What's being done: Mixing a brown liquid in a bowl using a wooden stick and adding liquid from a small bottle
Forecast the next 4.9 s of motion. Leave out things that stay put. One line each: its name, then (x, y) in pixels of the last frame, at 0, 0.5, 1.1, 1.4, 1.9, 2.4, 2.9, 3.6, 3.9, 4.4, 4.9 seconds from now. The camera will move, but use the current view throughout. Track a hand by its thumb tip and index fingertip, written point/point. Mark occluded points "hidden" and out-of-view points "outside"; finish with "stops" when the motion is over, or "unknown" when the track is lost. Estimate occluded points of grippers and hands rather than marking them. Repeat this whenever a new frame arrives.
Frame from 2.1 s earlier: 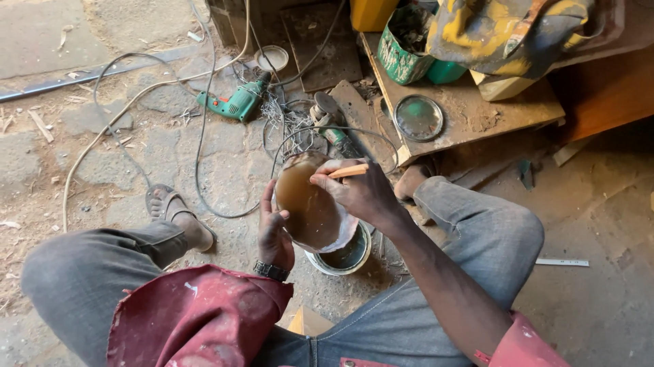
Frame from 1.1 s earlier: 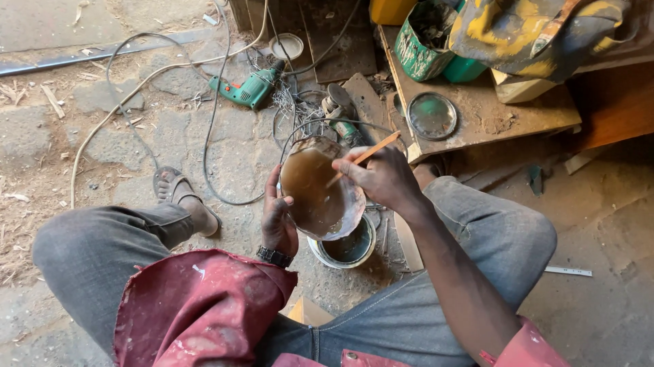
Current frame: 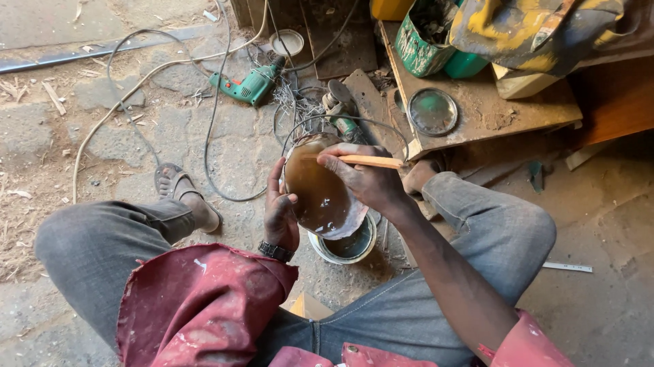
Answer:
stained plastic mixing bowl: (323, 187) (299, 171) (301, 169) (309, 175) (306, 173) (304, 174) (308, 173) (305, 172) (303, 170) (313, 177) (300, 169)
wooden stirring stick: (360, 160) (346, 172) (357, 158) (335, 181) (346, 180) (355, 184) (366, 167) (354, 179) (348, 184) (351, 158) (352, 180)
left hand: (294, 199)/(281, 163) (277, 194)/(249, 146) (278, 194)/(250, 140) (286, 198)/(263, 145) (281, 193)/(259, 145) (280, 192)/(258, 146) (282, 190)/(260, 147) (282, 191)/(259, 150) (280, 188)/(256, 148) (287, 192)/(268, 150) (275, 188)/(253, 150)
right hand: (317, 156)/(316, 160) (316, 180)/(321, 186) (323, 150)/(319, 149) (300, 164)/(298, 156) (319, 192)/(308, 189) (342, 188)/(327, 195) (344, 175)/(332, 175) (337, 194)/(329, 192) (330, 204)/(322, 204) (328, 165)/(326, 159) (334, 189)/(328, 189)

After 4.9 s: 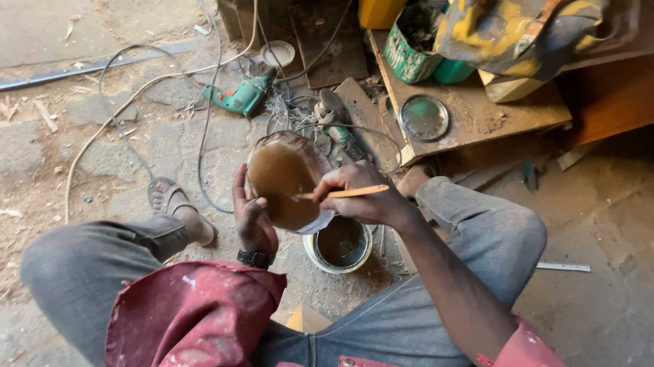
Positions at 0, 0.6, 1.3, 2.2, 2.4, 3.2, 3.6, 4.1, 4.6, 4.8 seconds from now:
stained plastic mixing bowl: (290, 182) (300, 184) (307, 188) (297, 182) stops
wooden stirring stick: (341, 194) (331, 194) (337, 182) (340, 170) (346, 167) (346, 166) (335, 172) (348, 168) (333, 180) (331, 183)
left hand: (266, 203)/(243, 165) (277, 205)/(255, 166) (283, 208)/(262, 171) (272, 203)/(248, 169) stops
right hand: (324, 203)/(317, 203) (314, 209)/(309, 208) (317, 195)/(308, 192) (322, 186)/(316, 183) (324, 189)/(317, 189) (321, 182)/(324, 181) (316, 188)/(321, 186) (322, 176)/(325, 175) (314, 190)/(318, 189) (313, 198)/(317, 195)

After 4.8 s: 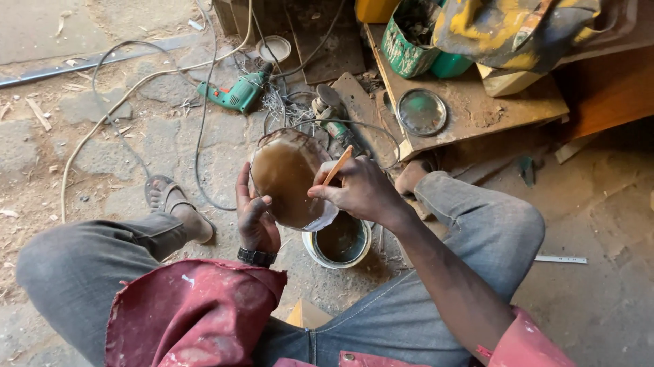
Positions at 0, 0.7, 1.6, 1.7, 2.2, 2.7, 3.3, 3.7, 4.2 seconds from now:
wooden stirring stick: (330, 176) (345, 165) (340, 165) (335, 172) (339, 166) (338, 167) (343, 161) (330, 175) (333, 178)
right hand: (311, 192)/(316, 189) (321, 186)/(320, 180) (320, 186)/(317, 178) (318, 193)/(315, 188) (321, 184)/(317, 176) (321, 197)/(319, 195) (328, 182)/(324, 174) (315, 200)/(310, 193) (299, 188)/(308, 188)

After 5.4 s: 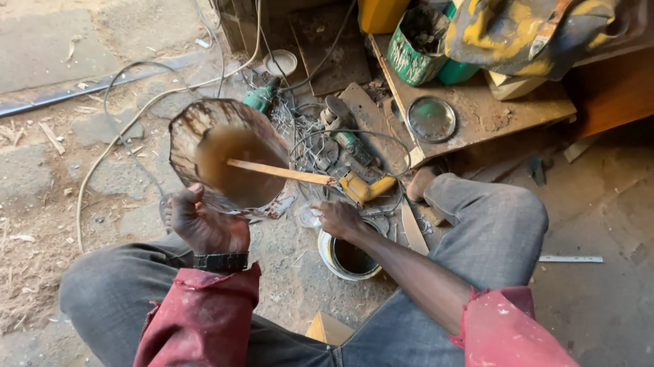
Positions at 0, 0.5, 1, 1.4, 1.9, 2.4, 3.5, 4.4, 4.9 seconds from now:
stained plastic mixing bowl: (232, 159) (233, 161) (238, 161) (241, 162) (245, 163) (236, 158) (329, 191) (354, 202) (356, 199)
wooden stirring stick: (281, 172) (279, 171) (284, 172) (286, 174) (285, 178) (277, 175) (357, 219) (381, 238) (383, 232)
small clear plastic bottle: (309, 216) (309, 216) (309, 216) (309, 216) (307, 214) (314, 209) (433, 179) (449, 196) (438, 196)
left hand: (202, 192)/(201, 170) (201, 193)/(198, 185) (213, 189)/(208, 184) (219, 188)/(217, 190) (218, 186)/(215, 190) (203, 173)/(203, 171) (301, 192)/(288, 163) (332, 208)/(321, 169) (330, 201)/(320, 166)
right hand: (319, 216)/(312, 210) (323, 214)/(320, 209) (323, 213)/(315, 213) (325, 214)/(330, 212) (294, 222)/(306, 199) (300, 213)/(309, 196) (377, 178)/(405, 158) (398, 195)/(422, 175) (390, 200)/(416, 178)

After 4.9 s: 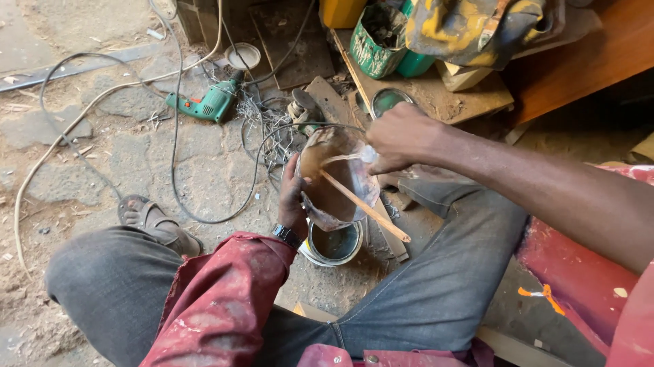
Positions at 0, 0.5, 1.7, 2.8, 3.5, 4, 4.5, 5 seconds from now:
stained plastic mixing bowl: (338, 177) (279, 132) (287, 89) (282, 87) (285, 87) (275, 91) stops
wooden stirring stick: (365, 206) (320, 153) (330, 106) (322, 102) (325, 103) (316, 108) stops
small clear plastic bottle: (414, 168) (358, 150) (361, 190) (383, 180) (381, 173) (385, 174) (386, 174) (391, 173)
left hand: (314, 179)/(300, 148) (250, 148)/(242, 117) (266, 101)/(238, 78) (253, 113)/(254, 115) (257, 112)/(261, 109) (257, 122)/(243, 111) (253, 123)/(253, 117) (253, 126)/(253, 123)
right hand: (371, 174)/(393, 153) (356, 123)/(366, 115) (353, 186)/(352, 164) (380, 182)/(375, 162) (380, 189)/(380, 157) (379, 185)/(380, 156) (389, 182)/(372, 160) (397, 182)/(366, 162)

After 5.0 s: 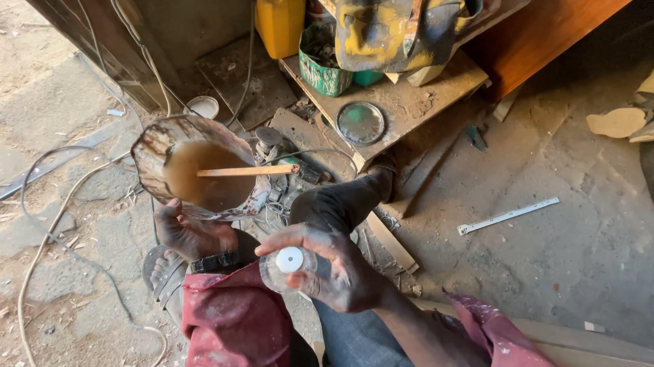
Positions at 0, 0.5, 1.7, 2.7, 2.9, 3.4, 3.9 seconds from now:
stained plastic mixing bowl: (200, 167) (199, 169) (202, 167) (174, 177) (134, 191) (176, 195) (212, 194)
wooden stirring stick: (247, 170) (247, 172) (250, 171) (213, 182) (187, 198) (226, 215) (256, 220)
small clear plastic bottle: (286, 267) (282, 268) (286, 276) (320, 248) (344, 211) (363, 197) (435, 101)
white bottle cap: (289, 259) (285, 260) (289, 271) (337, 235) (364, 190) (386, 181) (462, 79)
left hand: (180, 211)/(178, 209) (175, 202)/(176, 205) (175, 205)/(180, 210) (202, 193)/(201, 183) (140, 220)/(139, 207) (133, 232)/(145, 206) (177, 223)/(194, 190)
right hand: (291, 280)/(265, 253) (286, 283)/(287, 244) (282, 291)/(267, 266) (311, 257)/(316, 230) (338, 205)/(356, 184) (367, 189)/(373, 176) (442, 82)/(455, 75)

